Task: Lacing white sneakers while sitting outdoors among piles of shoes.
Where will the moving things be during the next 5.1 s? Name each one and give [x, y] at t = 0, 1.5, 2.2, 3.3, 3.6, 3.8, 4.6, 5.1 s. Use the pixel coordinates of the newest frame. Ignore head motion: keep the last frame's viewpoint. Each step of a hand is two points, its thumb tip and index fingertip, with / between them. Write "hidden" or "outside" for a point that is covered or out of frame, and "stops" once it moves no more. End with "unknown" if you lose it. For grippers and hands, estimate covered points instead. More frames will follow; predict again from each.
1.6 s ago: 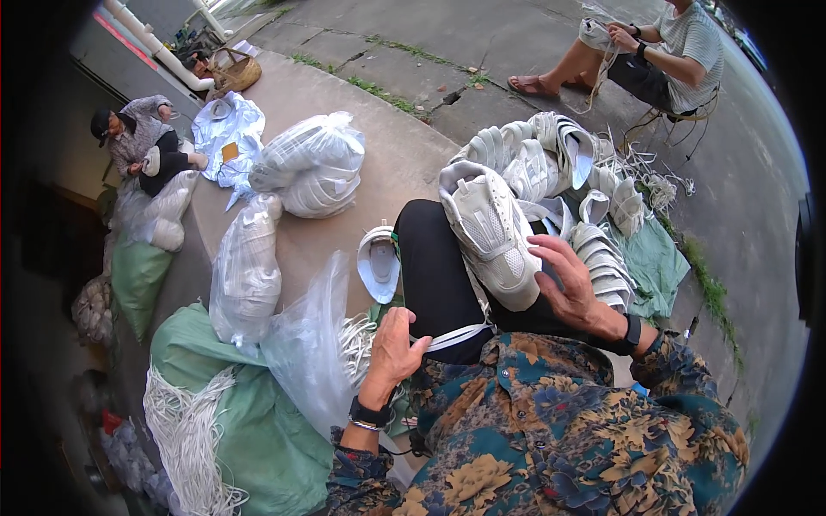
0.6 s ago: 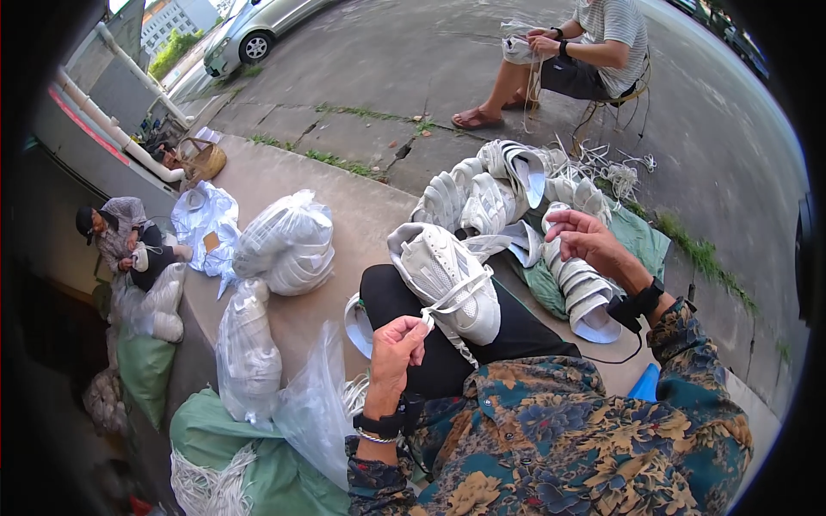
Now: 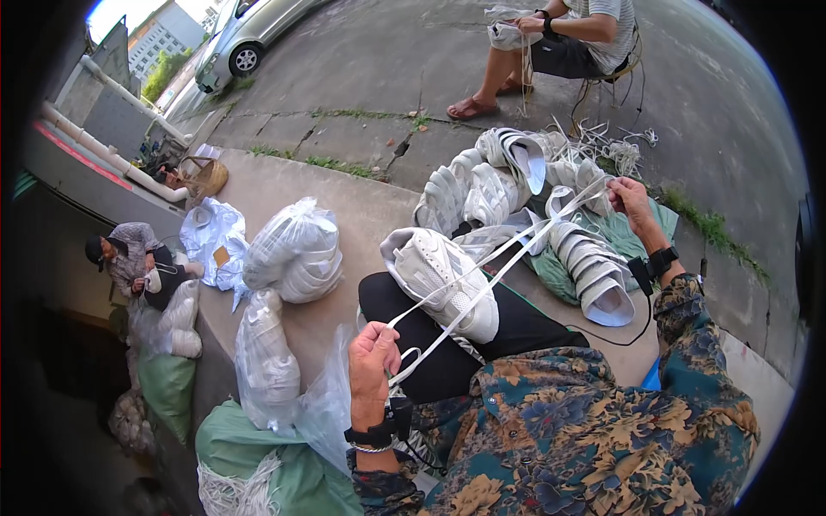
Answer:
white shoelace: [483, 286] [447, 300] [448, 297] stops
left hand: [392, 328]/[397, 335] [438, 300]/[446, 312] [442, 294]/[449, 309] [446, 296]/[453, 308] [441, 297]/[438, 301] [442, 295]/[438, 294] [406, 361]/[417, 354] [350, 376]/[359, 371]
right hand: [611, 184]/[610, 192] [459, 287]/[457, 284] [458, 286]/[459, 280] [455, 287]/[458, 280] [455, 290]/[438, 281] [457, 281]/[447, 271] [490, 253]/[490, 250] [489, 232]/[484, 233]

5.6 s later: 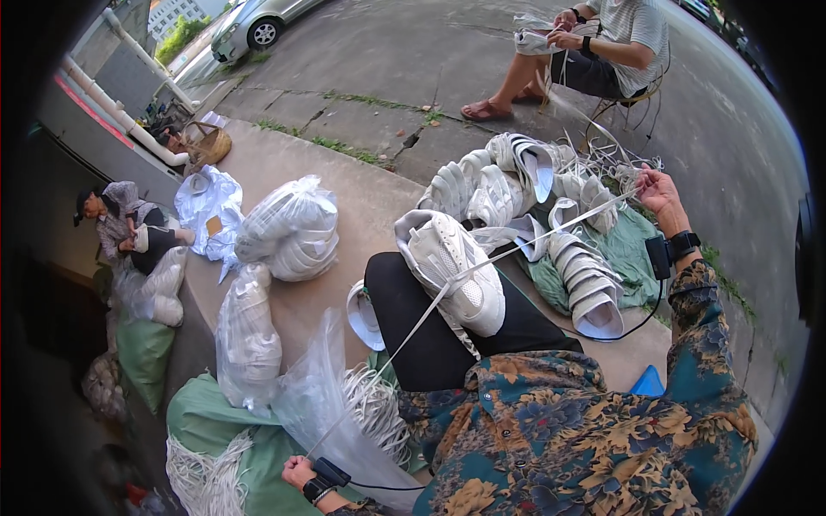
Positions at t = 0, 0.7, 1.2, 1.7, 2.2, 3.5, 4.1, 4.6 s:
white shoelace: [450, 281] [455, 276] [459, 275] [457, 279] [453, 282] [454, 283] [451, 282] [407, 360]
left hand: [291, 457]/[288, 457] [304, 488]/[303, 489] [299, 489]/[302, 491] [410, 303]/[413, 304] [437, 301]/[439, 306] [438, 298]/[437, 306] [437, 301]/[438, 307] [444, 301]/[444, 305]
right hand: [644, 167]/[641, 162] [733, 221]/[731, 217] [727, 261]/[722, 261] [545, 255]/[543, 262] [483, 282]/[485, 277] [474, 273]/[474, 274] [467, 271]/[467, 264] [445, 298]/[438, 279]

